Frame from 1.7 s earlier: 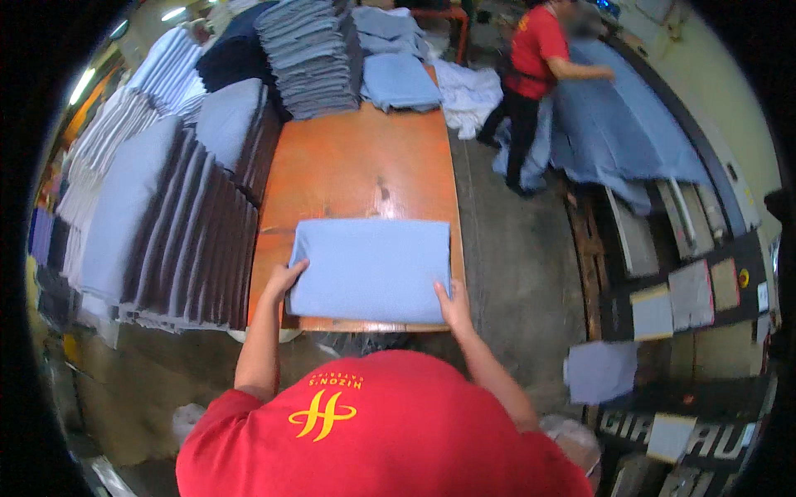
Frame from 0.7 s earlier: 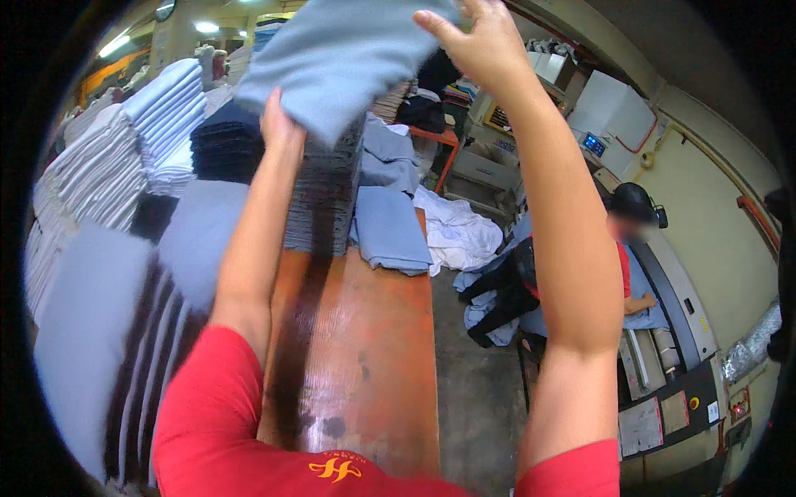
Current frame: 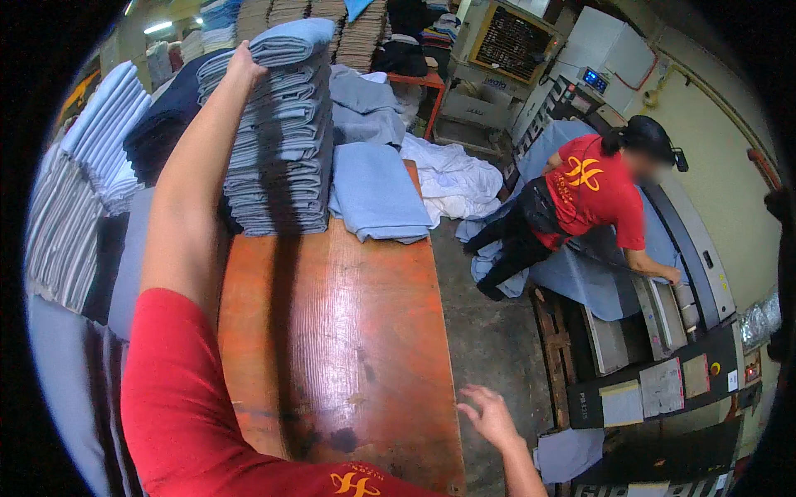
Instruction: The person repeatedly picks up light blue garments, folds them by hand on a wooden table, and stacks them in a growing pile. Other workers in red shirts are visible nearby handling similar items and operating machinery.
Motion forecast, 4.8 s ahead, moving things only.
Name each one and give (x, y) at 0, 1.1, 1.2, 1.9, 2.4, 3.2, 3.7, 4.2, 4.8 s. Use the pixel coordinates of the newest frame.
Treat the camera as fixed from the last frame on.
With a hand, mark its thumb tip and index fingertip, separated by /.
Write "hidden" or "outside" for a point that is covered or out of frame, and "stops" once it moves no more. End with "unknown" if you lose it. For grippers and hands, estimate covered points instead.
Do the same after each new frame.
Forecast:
folded light blue cloth: (289, 41) (274, 43) (272, 44) (279, 37) stops
left hand: (246, 42)/(253, 50) (215, 69)/(209, 61) (213, 74)/(212, 67) (207, 61)/(193, 48) (428, 430)/(442, 405) (418, 435)/(411, 415) (429, 442)/(412, 423) (435, 393)/(404, 382) (424, 400)/(396, 384)
right hand: (462, 407)/(465, 392) (437, 434)/(440, 422) (437, 434)/(440, 421) (432, 435)/(437, 415) (423, 451)/(427, 429) outside outside (520, 486)/(516, 488) (548, 405)/(545, 406)

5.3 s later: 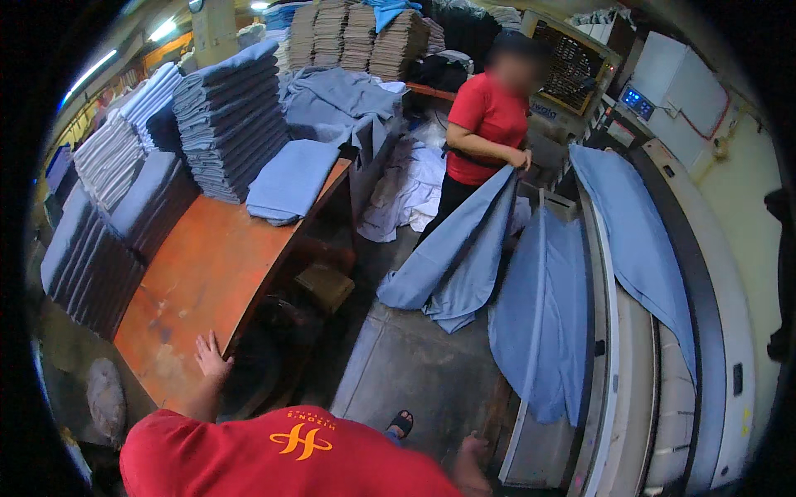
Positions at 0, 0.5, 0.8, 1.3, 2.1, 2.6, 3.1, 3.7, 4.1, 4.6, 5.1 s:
large light blue sheet: (542, 313) (543, 313) (547, 316) (532, 349) (483, 391) (449, 462) (443, 468) (419, 485) (412, 457) (403, 484) (352, 481)
left hand: (231, 361)/(208, 330) (203, 343)/(186, 338) (217, 352)/(196, 341) (248, 355)/(217, 331) (380, 428)/(392, 419) outside (321, 393)/(334, 392) outside (320, 403)/(338, 406) outside outside
right hand: (474, 432)/(486, 441) (513, 400)/(525, 399) (520, 400)/(523, 401) (430, 431)/(434, 431) (419, 489)/(450, 486) (372, 496)/(397, 487) outside outside outside outside outside

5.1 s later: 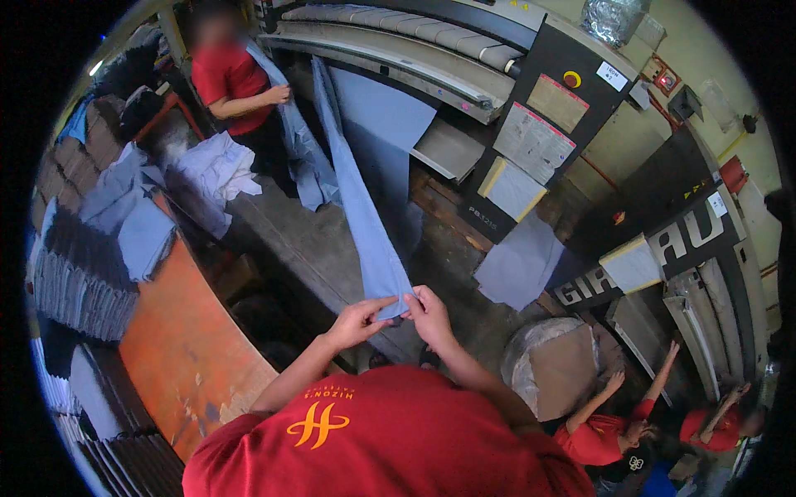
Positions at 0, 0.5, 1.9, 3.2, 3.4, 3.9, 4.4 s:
large light blue sheet: (367, 205) (373, 205) (354, 261) (329, 296) (337, 302) (335, 337) (318, 392)
left hand: (383, 324)/(393, 302) (355, 325)/(358, 320) (317, 353)/(317, 348) (333, 379)/(332, 375) (339, 390)/(340, 387) (353, 417)/(357, 414) (374, 467)/(377, 465)
right hand: (405, 296)/(403, 296) (372, 333)/(372, 330) outside outside (394, 486)/(401, 476) (364, 462)/(372, 452) (379, 476)/(396, 478)

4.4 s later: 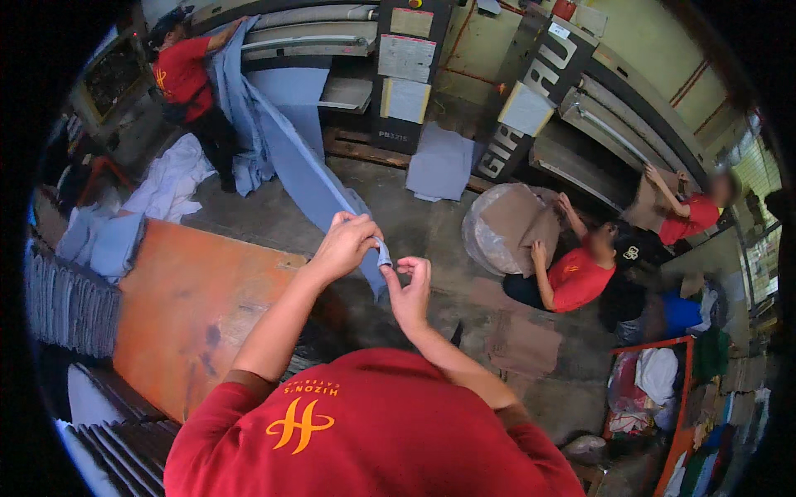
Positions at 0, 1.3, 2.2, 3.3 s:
large light blue sheet: (305, 168) (335, 163) (327, 164) (365, 165)
left hand: (375, 243)/(376, 239) (388, 274)/(389, 268) (399, 289)/(400, 281) (434, 251)/(430, 247)
right hand: (386, 269)/(402, 262) (414, 287)/(417, 291) (412, 292)/(420, 288) (485, 276)/(494, 273)

